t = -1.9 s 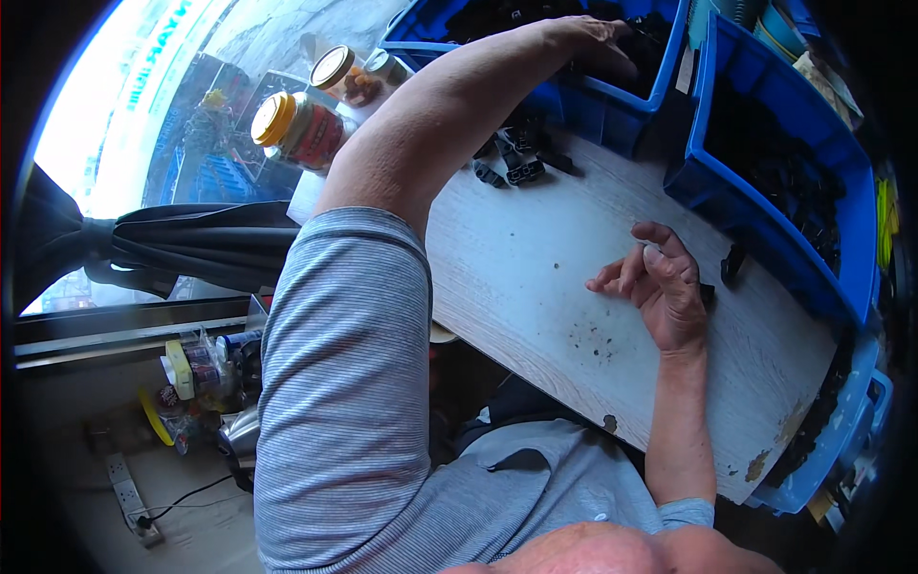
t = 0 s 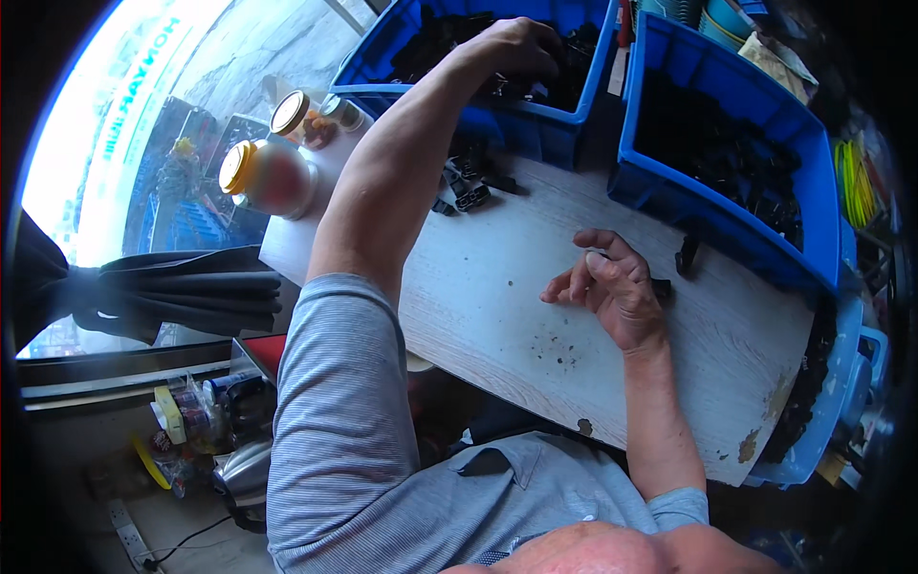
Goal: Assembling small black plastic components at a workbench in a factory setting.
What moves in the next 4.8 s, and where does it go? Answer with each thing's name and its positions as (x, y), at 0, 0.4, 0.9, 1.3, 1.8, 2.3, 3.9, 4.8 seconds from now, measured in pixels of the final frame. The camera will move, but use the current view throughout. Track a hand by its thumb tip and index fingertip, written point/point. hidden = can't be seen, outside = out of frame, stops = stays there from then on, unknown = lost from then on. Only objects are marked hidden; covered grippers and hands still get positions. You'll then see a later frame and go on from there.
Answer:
handful of black plastic clips: (546, 49) (463, 20) (433, 152) hidden hidden hidden hidden hidden
handful of black plastic clips: hidden hidden hidden hidden hidden hidden (572, 74) (539, 23)
left hand: (559, 74)/(560, 47) (490, 39)/(474, 13) (450, 145)/(430, 125) (483, 118)/(448, 75) (592, 66)/(594, 23) (590, 78)/(593, 34) (581, 84)/(587, 58) (545, 39)/(549, 15)

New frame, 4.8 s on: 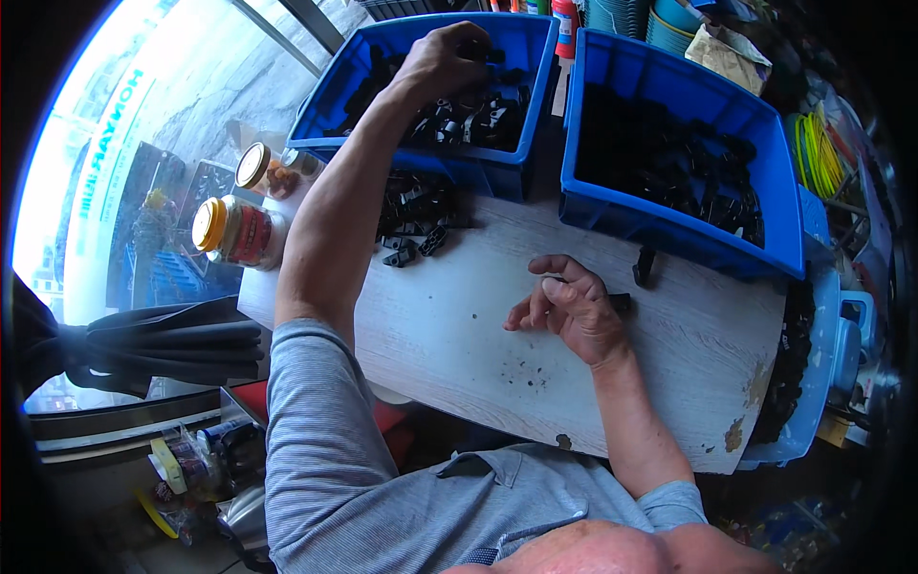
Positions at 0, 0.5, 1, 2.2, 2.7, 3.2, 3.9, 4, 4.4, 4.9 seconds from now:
handful of black plastic clips: (478, 53) (352, 124) (403, 201) hidden hidden hidden hidden hidden hidden hidden
handful of black plastic clips: hidden hidden hidden hidden hidden (429, 79) (351, 70) (320, 108) (373, 195) hidden
single black plastic clip: hidden hidden (455, 306) (469, 329) stops
left hand: (485, 69)/(487, 44) (383, 128)/(362, 101) (416, 188)/(405, 167) (427, 100)/(417, 61) (423, 88)/(419, 58) (432, 86)/(439, 68) (366, 75)/(357, 58) (349, 103)/(338, 86) (382, 181)/(372, 165) (395, 127)/(371, 95)

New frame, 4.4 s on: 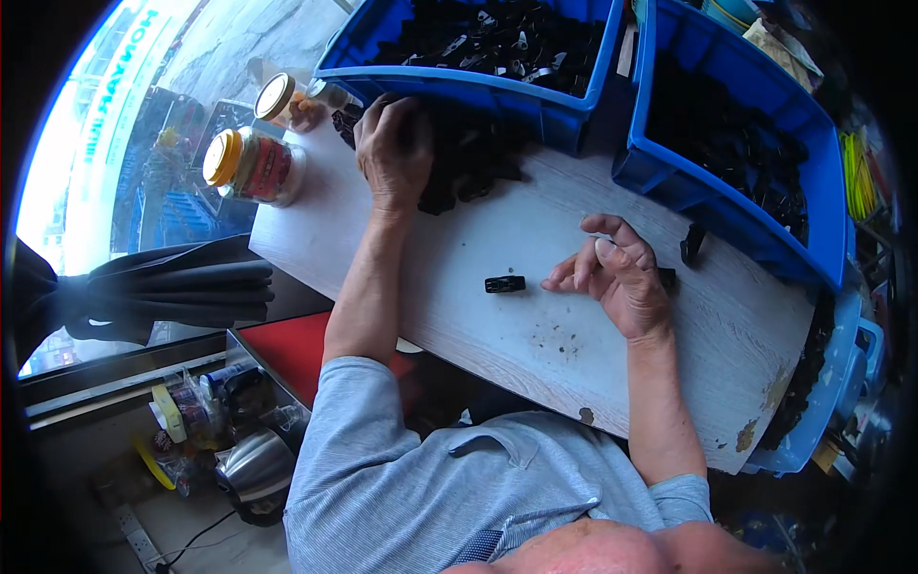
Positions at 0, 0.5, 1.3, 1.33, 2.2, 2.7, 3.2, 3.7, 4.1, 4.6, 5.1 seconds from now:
handful of black plastic clips: hidden hidden (501, 37) (501, 36) outside (402, 131) hidden hidden hidden hidden hidden
left hand: (419, 117)/(410, 99) (443, 58)/(418, 22) (495, 53)/(515, 19) (494, 51)/(515, 19) outside (408, 112)/(403, 87) (360, 106)/(345, 94) (378, 113)/(363, 96) (532, 16)/outside (544, 46)/(536, 10) (521, 36)/(525, 16)

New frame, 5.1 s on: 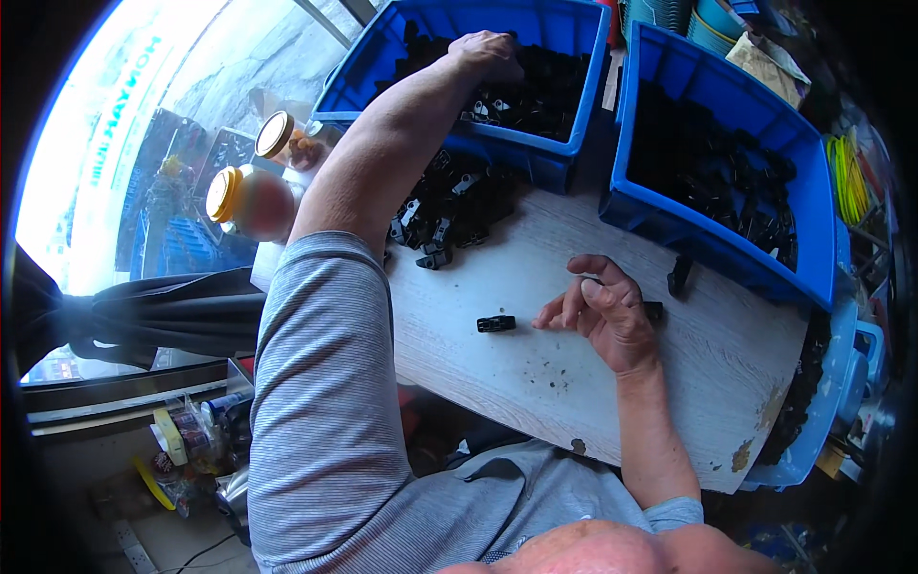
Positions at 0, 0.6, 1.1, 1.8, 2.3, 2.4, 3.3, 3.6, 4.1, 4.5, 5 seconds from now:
handful of black plastic clips: (509, 53) (508, 35) (396, 31) (409, 167) hidden hidden hidden hidden hidden hidden hidden
handful of black plastic clips: hidden hidden hidden hidden hidden hidden (498, 89) (503, 78) (459, 32) (362, 121) (395, 174)
left hand: (512, 73)/(516, 52) (513, 59)/(515, 39) (423, 38)/(424, 30) (425, 153)/(404, 122) (463, 92)/(461, 58) (469, 99)/(477, 62) (492, 113)/(508, 71) (497, 98)/(513, 67) (474, 52)/(473, 35) (384, 117)/(364, 91) (414, 157)/(395, 138)

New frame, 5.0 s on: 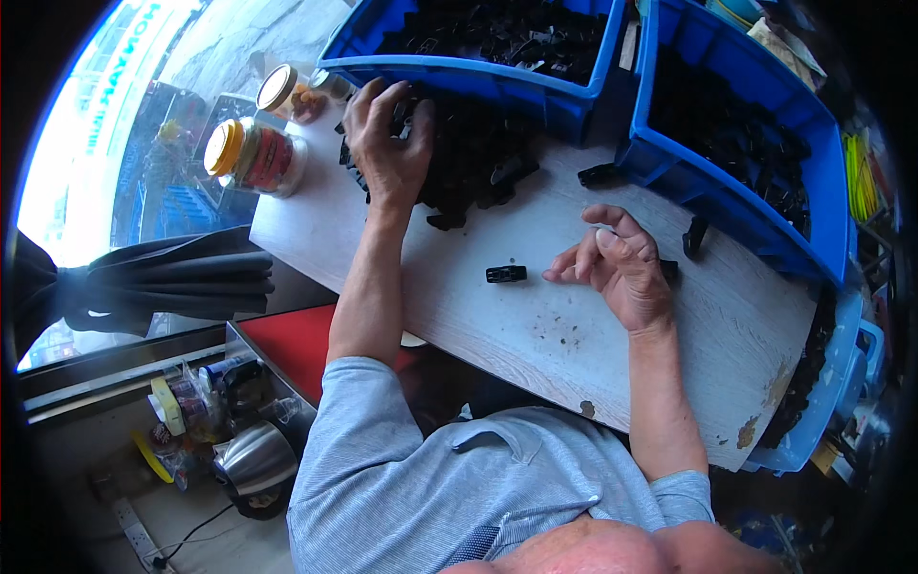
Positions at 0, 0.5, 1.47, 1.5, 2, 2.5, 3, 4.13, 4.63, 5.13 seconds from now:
handful of black plastic clips: hidden hidden (533, 29) (527, 20) (377, 40) (453, 134) hidden hidden hidden hidden
handful of black plastic clips: hidden hidden hidden hidden hidden hidden hidden hidden (455, 27) outside
left hand: (424, 105)/(405, 85) (558, 83)/(561, 20) (538, 57)/(547, 28) (533, 50)/(540, 20) (428, 54)/(395, 16) (483, 130)/(450, 83) (436, 32)/(393, 2) (423, 77)/(451, 73) (470, 36)/(470, 9) outside

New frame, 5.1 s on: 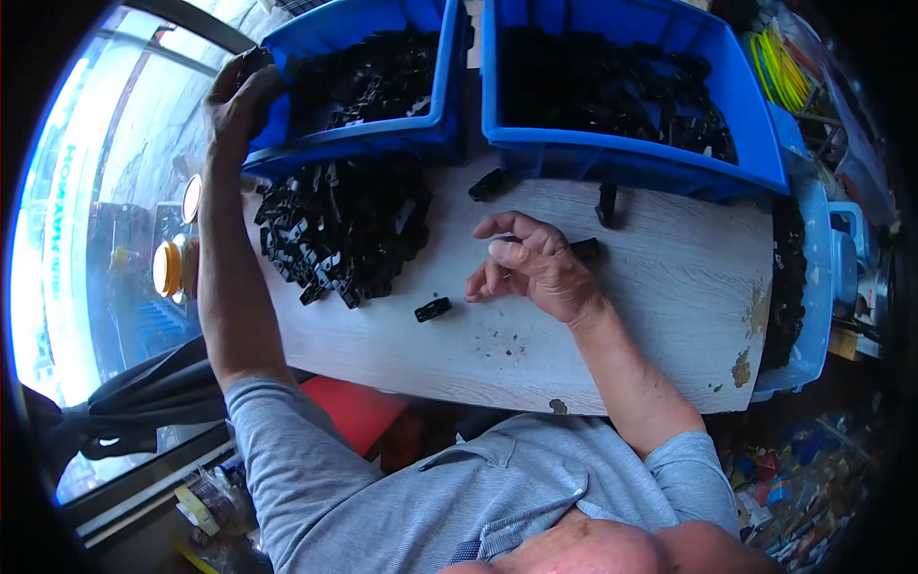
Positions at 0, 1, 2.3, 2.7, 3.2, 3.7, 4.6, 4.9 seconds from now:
handful of black plastic clips: hidden hidden (395, 83) (352, 67) (254, 167) (301, 192) hidden hidden
left hand: (270, 70)/(267, 61) (321, 128)/(286, 102) (349, 116)/(365, 86) (361, 87)/(367, 63) (282, 159)/(253, 141) (315, 182)/(295, 160) (437, 109)/(419, 47) (421, 105)/(429, 58)

